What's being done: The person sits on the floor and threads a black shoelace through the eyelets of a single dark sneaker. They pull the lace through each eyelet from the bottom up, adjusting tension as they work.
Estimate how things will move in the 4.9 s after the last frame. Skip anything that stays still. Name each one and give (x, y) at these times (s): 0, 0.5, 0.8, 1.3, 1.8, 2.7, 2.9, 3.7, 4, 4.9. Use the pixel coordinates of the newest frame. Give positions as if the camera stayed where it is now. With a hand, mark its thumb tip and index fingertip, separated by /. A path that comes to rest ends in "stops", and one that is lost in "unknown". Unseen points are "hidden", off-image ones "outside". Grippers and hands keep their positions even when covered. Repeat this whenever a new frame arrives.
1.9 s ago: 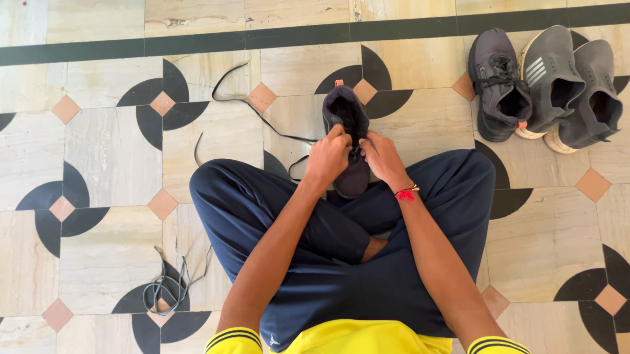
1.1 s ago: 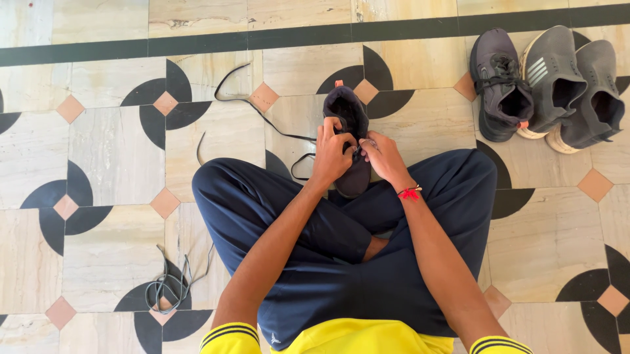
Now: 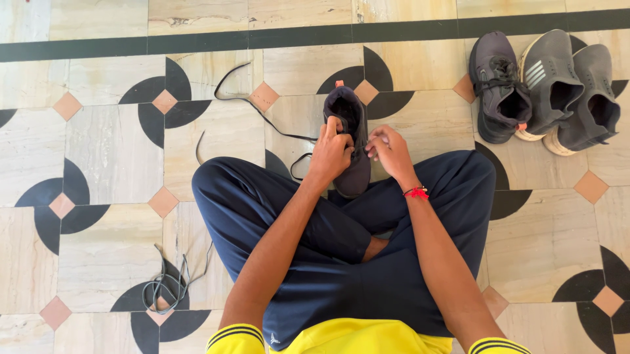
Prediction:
right hand: (374, 139)/(370, 140) (364, 145)/(363, 148) (376, 139)/(374, 142) (364, 147)/(364, 146) (377, 141)/(375, 141) (367, 146)/(366, 146) (378, 140)/(377, 139) (368, 146)/(367, 146) (388, 135)/(386, 134) (385, 134)/(385, 134)

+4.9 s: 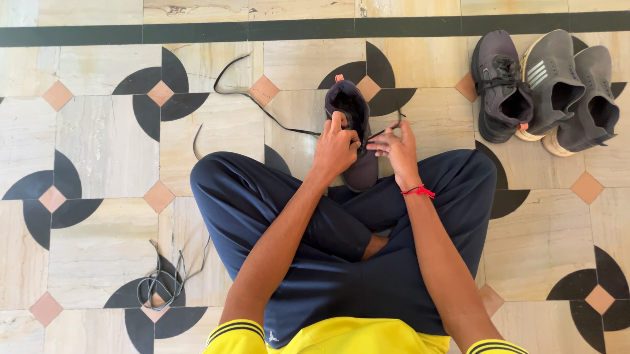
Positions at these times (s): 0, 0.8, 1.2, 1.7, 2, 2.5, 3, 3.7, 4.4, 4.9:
left hand: (357, 146)/(357, 144) (358, 146)/(357, 144) (357, 146)/(356, 144) (359, 147)/(357, 144) (358, 146)/(357, 145) (358, 147)/(357, 145) (358, 147)/(357, 144) (358, 148)/(357, 145) (358, 147)/(357, 145) (356, 168)/(355, 138)
right hand: (387, 129)/(387, 129) (369, 139)/(369, 140) (385, 129)/(383, 130) (368, 144)/(367, 141) (376, 137)/(375, 136) (370, 142)/(369, 141) (380, 135)/(376, 137) (366, 145)/(366, 141) (370, 142)/(367, 141) (374, 138)/(371, 141)

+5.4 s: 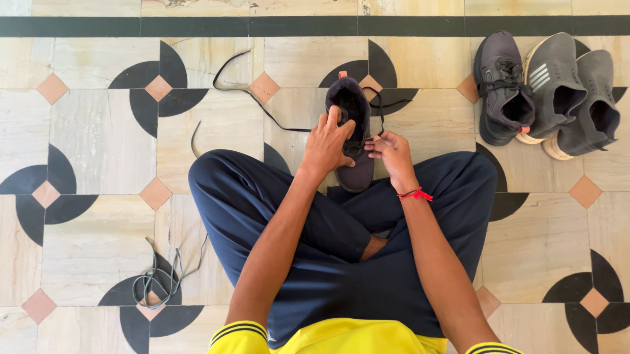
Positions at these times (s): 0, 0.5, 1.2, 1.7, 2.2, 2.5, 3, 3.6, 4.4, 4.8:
left hand: (351, 166)/(348, 135) (356, 156)/(352, 138) (357, 158)/(348, 145) (354, 153)/(353, 142) (354, 142)/(355, 137) stops
right hand: (375, 136)/(371, 142) (372, 139)/(370, 138) (377, 133)/(372, 139) (374, 133)/(380, 148) (363, 145)/(365, 139) (365, 143)/(367, 139) (365, 139)/(364, 153) (364, 141)/(364, 145) stops

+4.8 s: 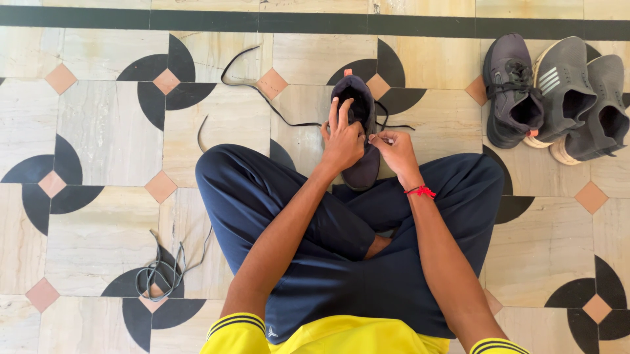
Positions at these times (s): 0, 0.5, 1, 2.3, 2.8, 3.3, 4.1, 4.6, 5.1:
left hand: (362, 139)/(360, 139) (361, 140)/(359, 141) (360, 142)/(360, 142) (365, 141)/(359, 141) (364, 145)/(360, 143) (366, 146)/(360, 143) (357, 149)/(354, 145) (353, 149)/(352, 145) (349, 142)/(354, 125)
right hand: (371, 137)/(372, 144) (371, 143)/(375, 140) (375, 138)/(372, 141) (371, 140)/(372, 140) (371, 139)/(373, 139) (371, 144)/(369, 140) (401, 151)/(402, 151) (439, 142)/(442, 138) (508, 126)/(506, 123)

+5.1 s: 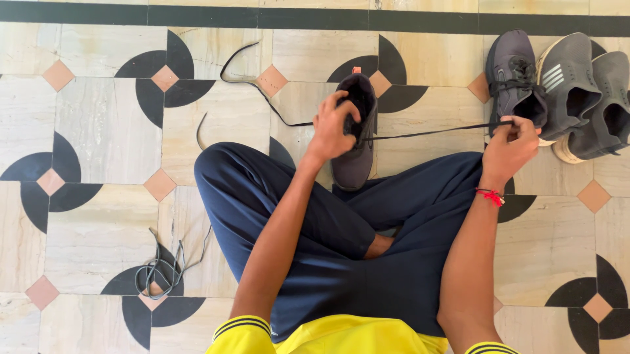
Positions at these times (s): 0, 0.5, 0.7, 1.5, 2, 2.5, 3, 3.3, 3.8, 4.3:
black shoelace: (374, 139) (372, 138) (374, 138) (375, 136) (370, 137) (367, 137) (362, 138) (359, 136) stops
left hand: (347, 139)/(353, 121) (337, 112)/(335, 109) (349, 122)/(336, 123) (378, 136)/(373, 142) (369, 122)/(360, 126) (355, 125)/(335, 124) (348, 129)/(336, 127) (352, 133)/(340, 132) (346, 139)/(340, 136) (359, 123)/(339, 132)
right hand: (508, 123)/(506, 120) (562, 126)/(554, 125) (556, 119)/(538, 131) (384, 136)/(398, 139) (378, 139)/(378, 138) (374, 142)/(373, 139) (367, 142)/(366, 135) (362, 139)/(361, 132) stops

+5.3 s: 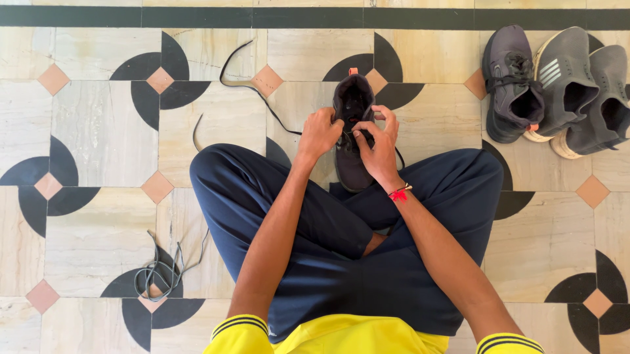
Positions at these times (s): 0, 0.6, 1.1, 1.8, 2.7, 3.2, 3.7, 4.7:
left hand: (337, 122)/(329, 128) (347, 121)/(337, 127) (345, 133)/(340, 131) (347, 135)/(342, 132) (346, 137)/(342, 132) (340, 135)/(337, 132) (346, 137)/(341, 129) (346, 129)/(341, 127)

